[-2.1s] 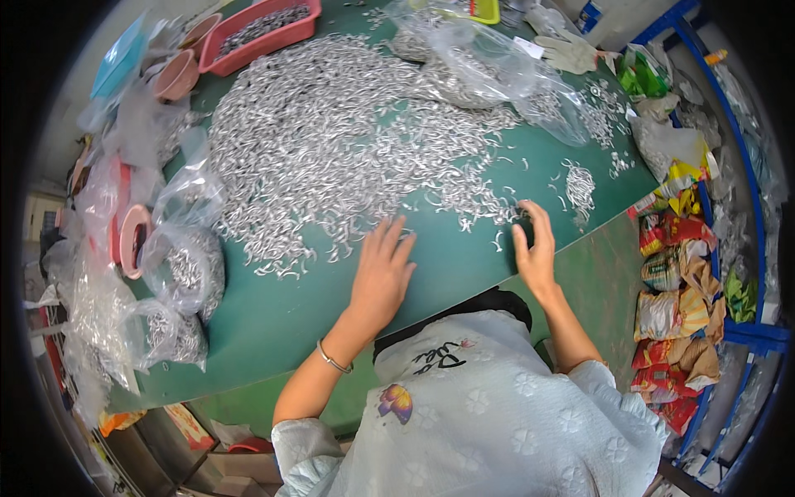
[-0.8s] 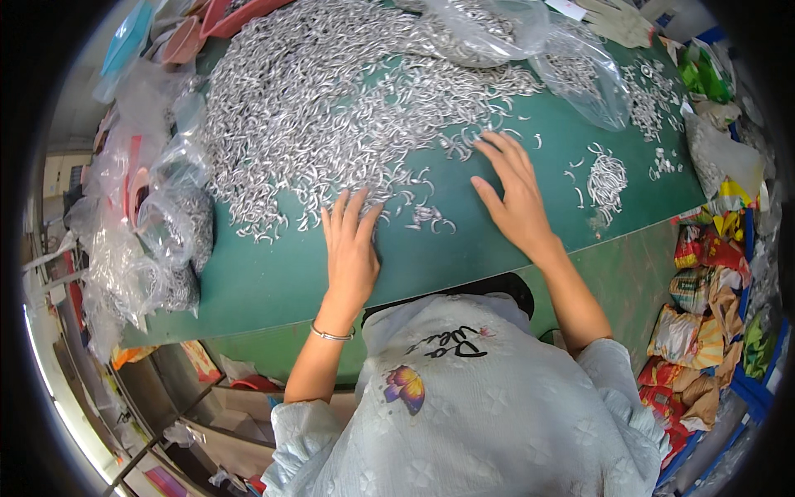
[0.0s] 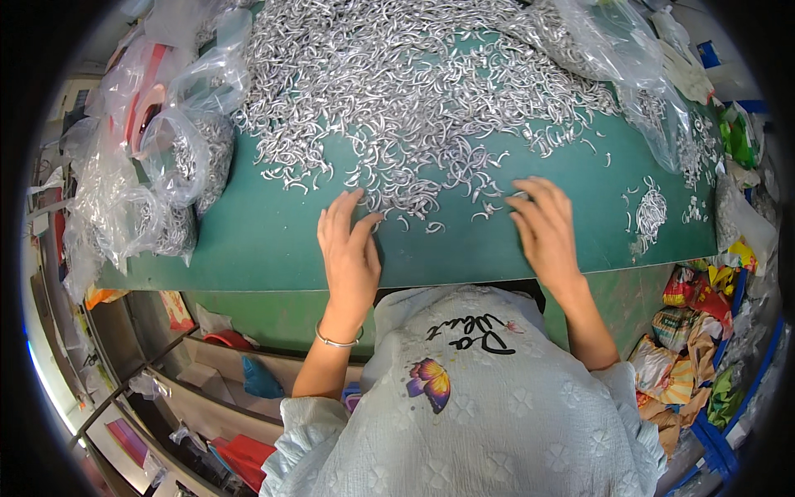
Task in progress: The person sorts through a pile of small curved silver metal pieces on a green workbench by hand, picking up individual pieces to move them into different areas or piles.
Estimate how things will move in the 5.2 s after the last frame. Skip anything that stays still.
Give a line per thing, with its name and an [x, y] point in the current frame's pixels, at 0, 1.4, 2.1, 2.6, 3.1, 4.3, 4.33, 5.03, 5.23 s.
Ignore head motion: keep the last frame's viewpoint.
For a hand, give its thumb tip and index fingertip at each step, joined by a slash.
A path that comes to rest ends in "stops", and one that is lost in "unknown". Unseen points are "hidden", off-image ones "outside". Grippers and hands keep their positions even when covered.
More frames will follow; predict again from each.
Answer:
curved silver metal piece: hidden [440, 239] [440, 239] [440, 239] [410, 232] hidden hidden hidden hidden
left hand: [361, 232]/[377, 216] [415, 245]/[418, 222] [398, 246]/[399, 220] [402, 245]/[399, 231] [399, 242]/[404, 227] [423, 238]/[431, 222] [421, 239]/[430, 221] [460, 257]/[472, 233] [467, 263]/[476, 237]
right hand: [514, 218]/[512, 198] [482, 233]/[480, 214] [502, 228]/[511, 217] [492, 248]/[498, 238] [501, 230]/[506, 218] [488, 252]/[500, 220] [490, 251]/[502, 220] [524, 200]/[540, 185] [511, 214]/[515, 200]

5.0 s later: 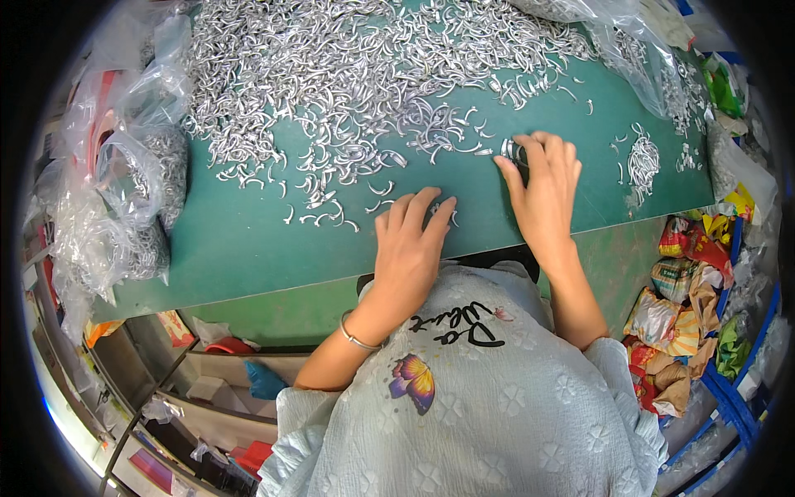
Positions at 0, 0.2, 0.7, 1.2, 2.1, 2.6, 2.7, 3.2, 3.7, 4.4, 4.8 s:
small bunch of curved silver metal pieces: [443, 214] [447, 219] [459, 215] [460, 215] [458, 210] [433, 226] [436, 225] [437, 222] [440, 221] [462, 226] [470, 217]
left hand: [439, 231]/[449, 203] [448, 237]/[454, 207] [468, 239]/[472, 197] [452, 235]/[452, 201] [472, 227]/[478, 205] [443, 240]/[452, 223] [442, 238]/[453, 223] [446, 234]/[455, 221] [447, 233]/[457, 220] [461, 239]/[487, 209] [469, 234]/[471, 205]
right hand: [502, 161]/[518, 142] [490, 177]/[492, 162] [500, 203]/[500, 185] [484, 217]/[485, 204] [566, 180]/[570, 172] [560, 164]/[569, 160] [575, 173]/[584, 166] [523, 193]/[529, 182] [526, 193]/[537, 180] [544, 170]/[553, 162] [491, 206]/[496, 200]

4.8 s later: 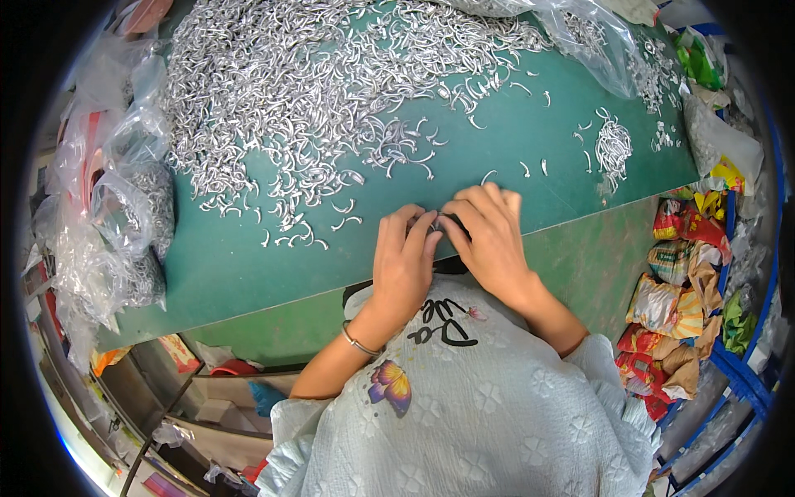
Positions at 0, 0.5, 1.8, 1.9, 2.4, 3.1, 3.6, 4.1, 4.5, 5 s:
small bunch of curved silver metal pieces: [435, 225] [424, 230] [402, 237] [400, 238] [404, 239] [403, 244] [402, 248] [394, 249] stops
left hand: [437, 241]/[434, 213] [434, 241]/[430, 221] [409, 254]/[417, 231] [408, 255]/[415, 232] [402, 263]/[415, 234] [423, 261]/[435, 232] [402, 272]/[405, 250] [393, 273]/[396, 252] [389, 275]/[391, 255] [386, 274]/[389, 254]
right hand: [454, 211]/[457, 205] [447, 205]/[447, 198] [488, 182]/[496, 172] [474, 177]/[479, 169] [435, 169]/[438, 161] [414, 202]/[409, 194] [452, 196]/[457, 185] [367, 206]/[364, 196] [362, 227]/[357, 219] [404, 190]/[409, 173]

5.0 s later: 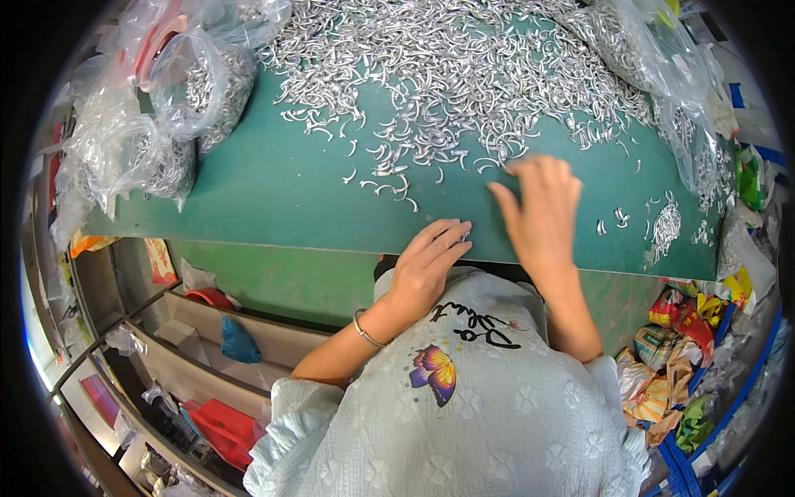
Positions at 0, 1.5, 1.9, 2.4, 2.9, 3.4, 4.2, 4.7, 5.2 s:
left hand: [447, 259]/[462, 241] [446, 251]/[469, 235] [443, 253]/[466, 237] [440, 251]/[464, 237] [447, 252]/[466, 236] [453, 254]/[471, 239] [456, 254]/[478, 239] [455, 255]/[472, 240] [448, 251]/[468, 241]
right hand: [502, 188]/[515, 175] [491, 183]/[502, 179] [574, 220]/[580, 220] [567, 223]/[579, 216] [488, 169]/[497, 159] [489, 216]/[485, 207] [467, 160]/[468, 146] [498, 179]/[497, 169] [522, 197]/[527, 191]

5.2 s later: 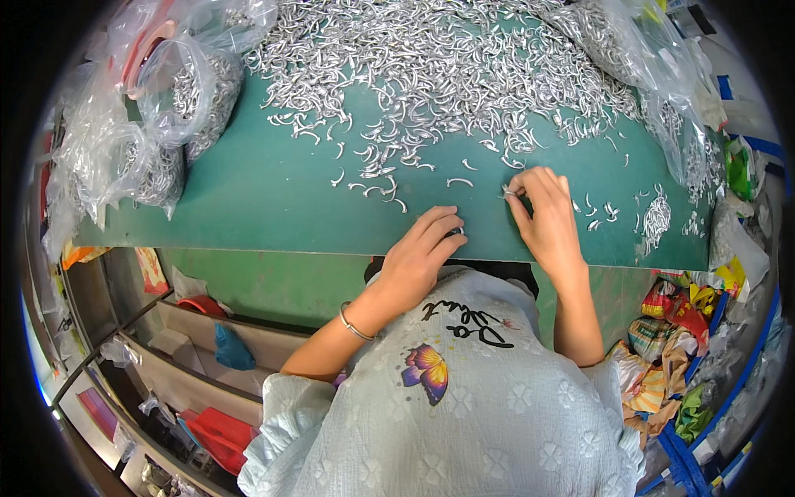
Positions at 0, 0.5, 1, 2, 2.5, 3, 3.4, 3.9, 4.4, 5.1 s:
left hand: [438, 251]/[459, 240] [441, 251]/[460, 240] [439, 250]/[459, 240] [437, 250]/[457, 240] [432, 250]/[456, 238] [432, 248]/[455, 238] [433, 249]/[456, 238] [461, 251]/[494, 232] [459, 250]/[482, 233] [463, 250]/[481, 234]
right hand: [512, 195]/[516, 188] [482, 172]/[487, 170] [496, 175]/[501, 164] [545, 201]/[555, 196] [563, 206]/[570, 199] [555, 184]/[563, 183] [523, 179]/[535, 165] [531, 159]/[534, 151] [536, 179]/[539, 173] [527, 215]/[538, 200]

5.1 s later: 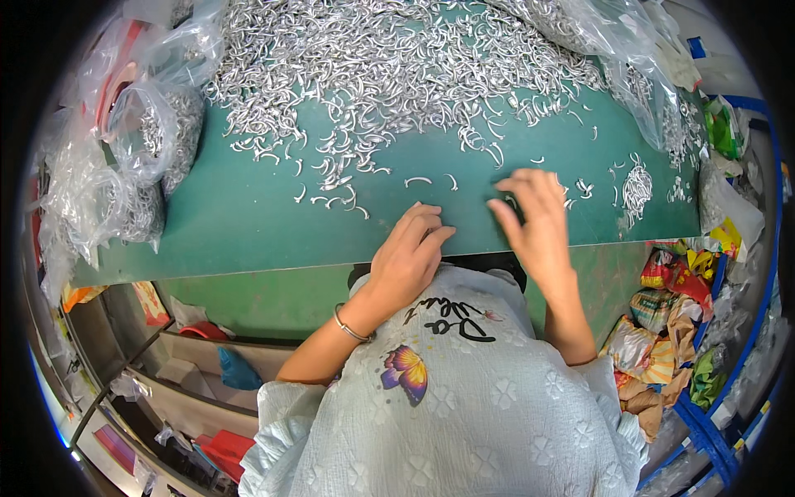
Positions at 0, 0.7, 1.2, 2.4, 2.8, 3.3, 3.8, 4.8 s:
small bunch of curved silver metal pieces: hidden hidden [423, 221] [406, 269] [263, 254] [219, 209] stops
curved silver metal piece: [452, 181] [513, 204] hidden hidden hidden hidden hidden hidden
left hand: [435, 247]/[450, 229] [427, 244]/[447, 222] [424, 238]/[448, 213] [404, 247]/[425, 249] [256, 228]/[276, 235] [257, 212]/[246, 195] [337, 190]/[336, 177] [391, 222]/[392, 202]
right hand: [495, 203]/[503, 187] [513, 208]/[519, 199] [495, 210]/[500, 199] [414, 293]/[406, 274] [402, 172]/[404, 160] [413, 201]/[415, 194] [421, 177]/[422, 168] [417, 195]/[414, 188]

